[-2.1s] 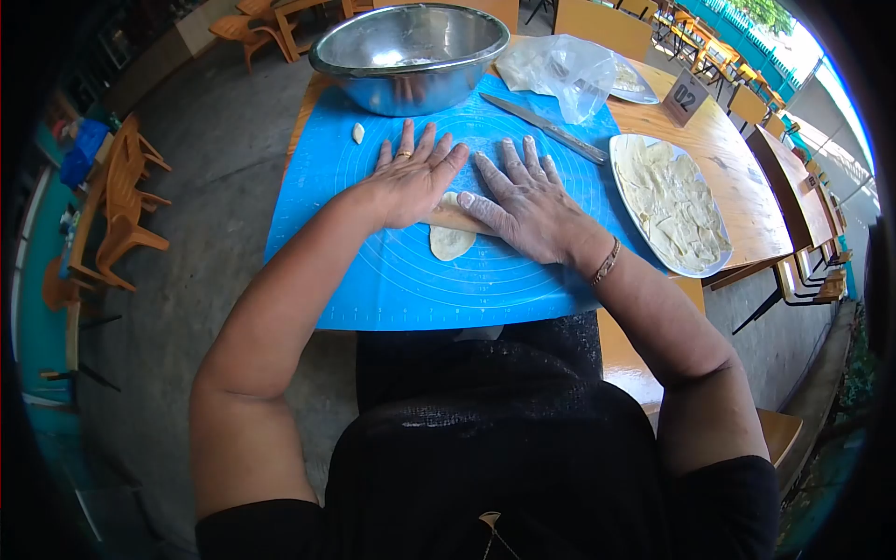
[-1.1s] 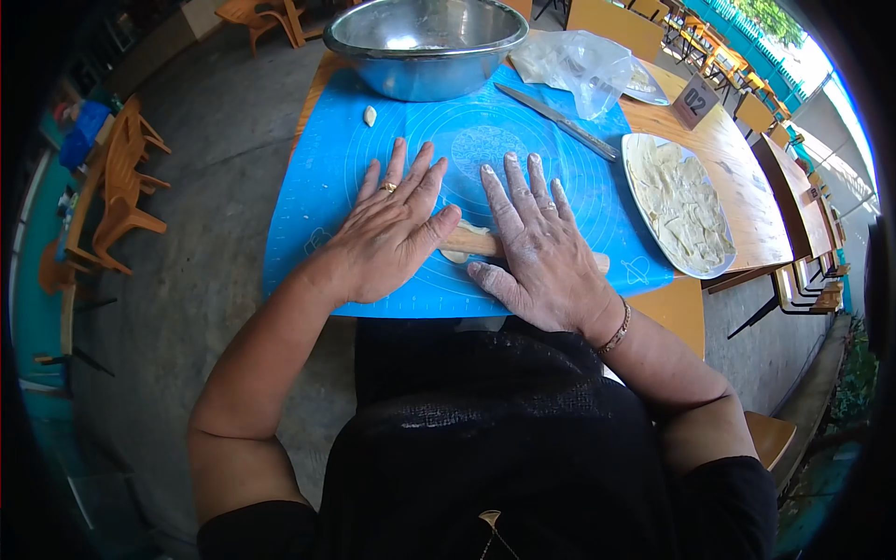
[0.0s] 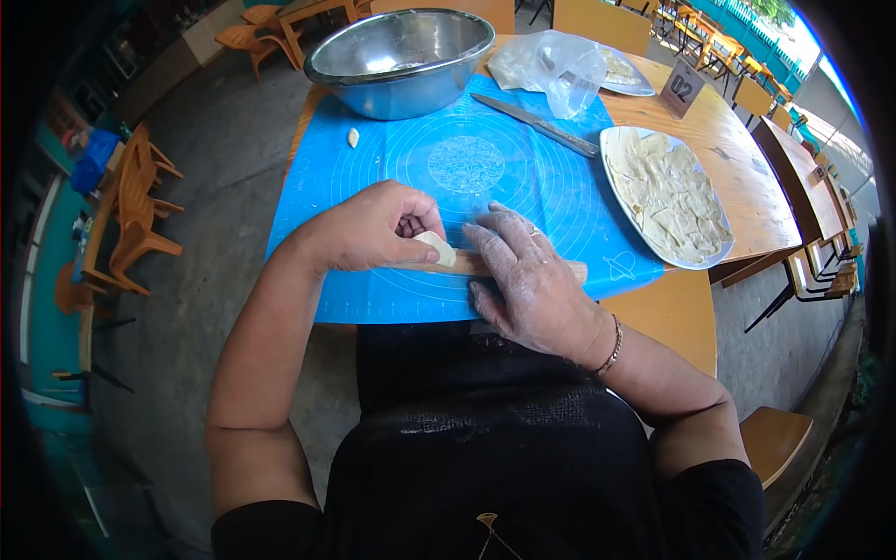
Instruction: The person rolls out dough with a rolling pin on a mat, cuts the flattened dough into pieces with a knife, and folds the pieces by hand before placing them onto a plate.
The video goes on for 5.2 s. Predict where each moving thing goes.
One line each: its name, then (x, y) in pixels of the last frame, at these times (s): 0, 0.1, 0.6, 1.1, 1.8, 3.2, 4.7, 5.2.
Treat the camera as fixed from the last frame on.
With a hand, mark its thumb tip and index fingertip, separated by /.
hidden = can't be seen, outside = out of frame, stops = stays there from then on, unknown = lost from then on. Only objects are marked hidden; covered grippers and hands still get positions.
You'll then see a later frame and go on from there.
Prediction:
wooden rolling pin: (469, 263) (468, 262) (470, 268) (516, 255) (488, 186) (484, 234) (498, 282) (525, 276)
flattened dough piece: (435, 248) (433, 242) (435, 231) (437, 178) (442, 221) (442, 221) (457, 254) (449, 198)
left hand: (436, 257)/(437, 242) (433, 243)/(432, 234) (432, 204)/(427, 201) (440, 147)/(436, 140) (379, 202)/(363, 193) (442, 301)/(405, 221) (463, 236)/(457, 219) (456, 161)/(449, 141)
right hand: (483, 282)/(475, 229) (489, 275)/(485, 246) (489, 283)/(496, 241) (605, 266)/(613, 241) (544, 213)/(553, 192) (481, 261)/(515, 176) (530, 287)/(521, 251) (603, 283)/(604, 264)

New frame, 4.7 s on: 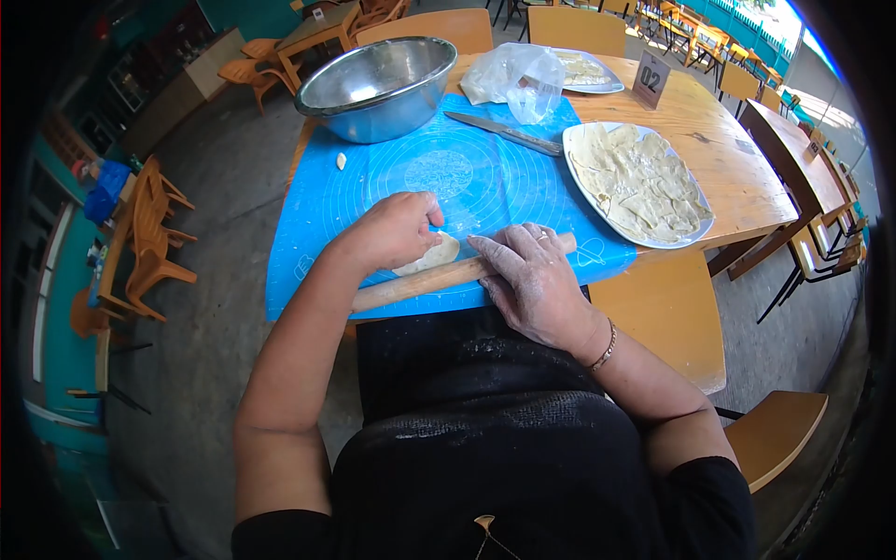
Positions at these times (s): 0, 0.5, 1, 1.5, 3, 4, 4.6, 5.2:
wooden rolling pin: (462, 272) (472, 257) (528, 171) (454, 230) (442, 192) (430, 214) (400, 175) (364, 145)
flattened dough piece: (430, 253) (414, 202) (428, 228) (403, 208) stops
left hand: (436, 237)/(430, 223) (418, 170)/(413, 154) (410, 216)/(397, 199) (377, 181)/(388, 163) (368, 118)/(390, 112) (384, 186)/(377, 169) (370, 207)/(353, 195) (362, 172)/(337, 165)
right hand: (493, 276)/(479, 242) (551, 260)/(547, 239) (575, 220)/(581, 196) (477, 251)/(478, 223) (467, 202)/(465, 188) (420, 177)/(448, 136) (454, 197)/(461, 170) (411, 175)/(424, 147)

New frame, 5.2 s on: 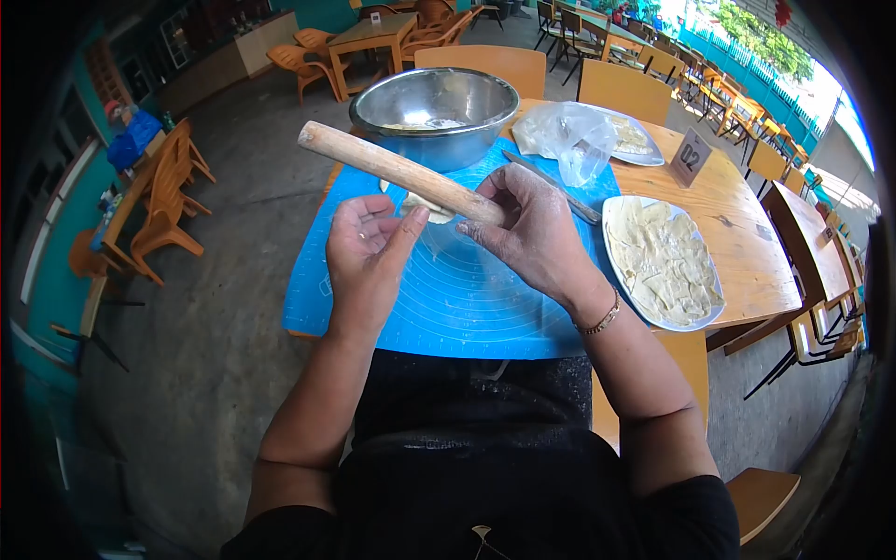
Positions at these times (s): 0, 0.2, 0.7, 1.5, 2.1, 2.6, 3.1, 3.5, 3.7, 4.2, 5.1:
wooden rolling pin: (427, 183) (415, 179) (405, 152) (418, 159) (468, 129) (488, 146) (496, 138) (501, 139) (499, 146) (503, 189) (470, 247)
flattened dough piece: (431, 210) (431, 210) (431, 210) (415, 179) (414, 189) (438, 202) (455, 212) (456, 211) (459, 208) (464, 256) (453, 255)
left hand: (420, 211)/(393, 194) (425, 202)/(406, 188) (400, 202)/(385, 199) (428, 171)/(430, 150) (410, 175)/(423, 162) (424, 186)/(436, 172) (444, 205)/(452, 188) (443, 224)/(443, 225) (446, 213)/(445, 215) (442, 258)/(434, 235) (428, 228)/(417, 198)
right hand: (467, 225)/(484, 200) (453, 215)/(473, 192) (437, 191)/(456, 169) (446, 201)/(467, 186) (448, 189)/(461, 189) (452, 185)/(453, 193) (461, 183)/(473, 187) (466, 181)/(481, 184) (471, 186)/(486, 188) (514, 229)/(539, 222) (467, 219)/(493, 188)

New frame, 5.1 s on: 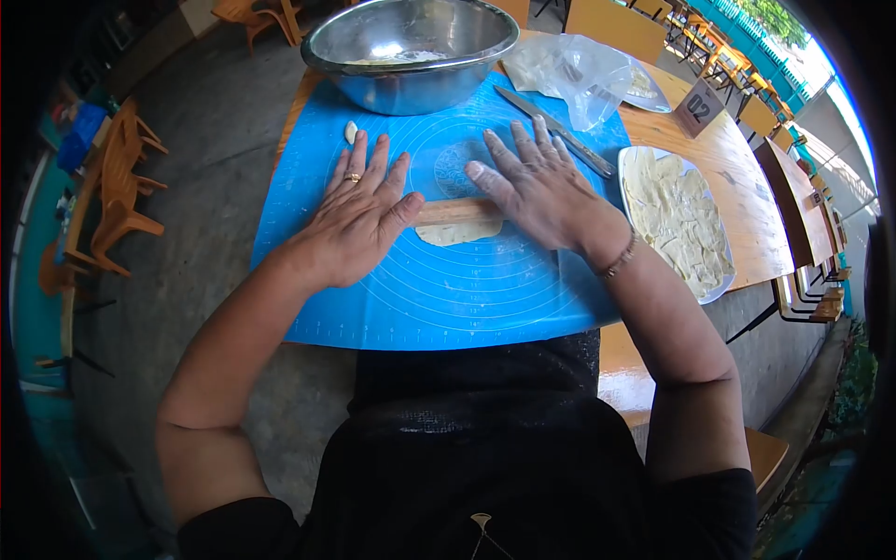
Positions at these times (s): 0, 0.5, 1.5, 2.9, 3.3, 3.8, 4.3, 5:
wooden rolling pin: (469, 210) (471, 213) (477, 243) (475, 276) (489, 255) (527, 188) (533, 194) (533, 194)
flattened dough piece: (459, 228) (459, 228) (459, 228) (450, 236) (407, 208) (411, 285) (461, 284) (451, 257)
left hand: (417, 192)/(397, 150) (411, 202)/(403, 155) (421, 286)/(385, 202) (446, 208)/(440, 209) (380, 193)/(398, 174) (404, 271)/(419, 214) (453, 261)/(449, 221) (423, 258)/(415, 227)
right hand: (467, 178)/(492, 134) (464, 190)/(495, 128) (457, 274)/(501, 173) (520, 284)/(537, 263) (557, 284)/(574, 261) (555, 213)/(567, 202) (507, 217)/(455, 238) (519, 192)/(527, 167)

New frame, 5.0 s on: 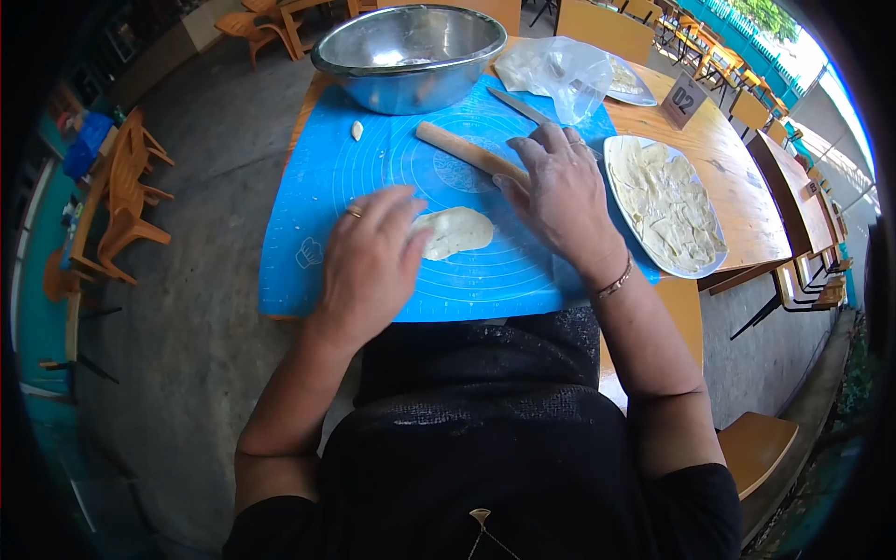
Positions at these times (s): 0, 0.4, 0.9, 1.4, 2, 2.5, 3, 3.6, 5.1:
wooden rolling pin: (510, 171) (481, 167) (478, 228) (472, 266) (493, 185) (513, 173) stops
steel kitchen knife: (539, 119) (539, 119) (539, 119) (539, 119) (539, 119) (545, 123) (537, 191) (507, 262) (495, 267)
left hand: (423, 233)/(415, 205) (384, 232)/(385, 183) (427, 244)/(420, 198) (412, 313)/(400, 264) (336, 228)/(334, 218) (435, 222)/(433, 210) (419, 220)/(418, 204) (430, 232)/(441, 191) (442, 235)/(454, 202)
right hand: (509, 174)/(515, 151) (510, 195)/(512, 172) (473, 254)/(488, 189) (501, 313)/(480, 259) (530, 217)/(498, 186) (556, 129)/(554, 129) (563, 197)/(561, 183) (540, 302)/(525, 252) (526, 310)/(516, 254)

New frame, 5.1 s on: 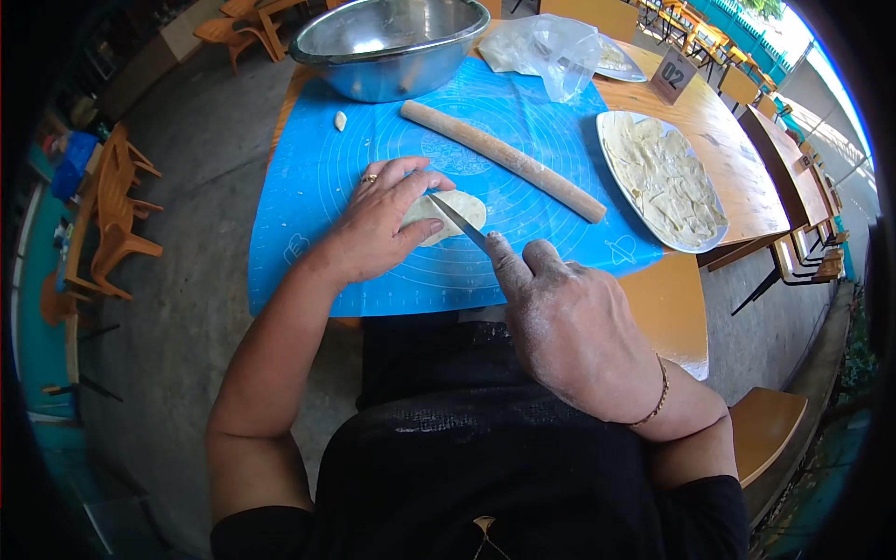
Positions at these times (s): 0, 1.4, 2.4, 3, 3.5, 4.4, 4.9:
steel kitchen knife: (493, 251) (563, 265) (503, 176) stops
flattened dough piece: (442, 217) (442, 217) (432, 240) (466, 211) (463, 210) (599, 218) (676, 159)
small cut dough piece: hidden (467, 212) (463, 208) (572, 225) (715, 190) hidden hidden
left hand: (435, 221)/(445, 186) (431, 221)/(434, 190) (429, 212)/(420, 173) (457, 206)/(449, 178) (458, 195)/(445, 188) (583, 208)/(572, 179) (484, 195)/(472, 180)
right hand: (529, 294)/(514, 234) (607, 308)/(583, 259) (485, 194)/(472, 190) (588, 208)/(590, 211) (720, 172)/(714, 174) (624, 214)/(620, 227) (683, 148)/(686, 155)

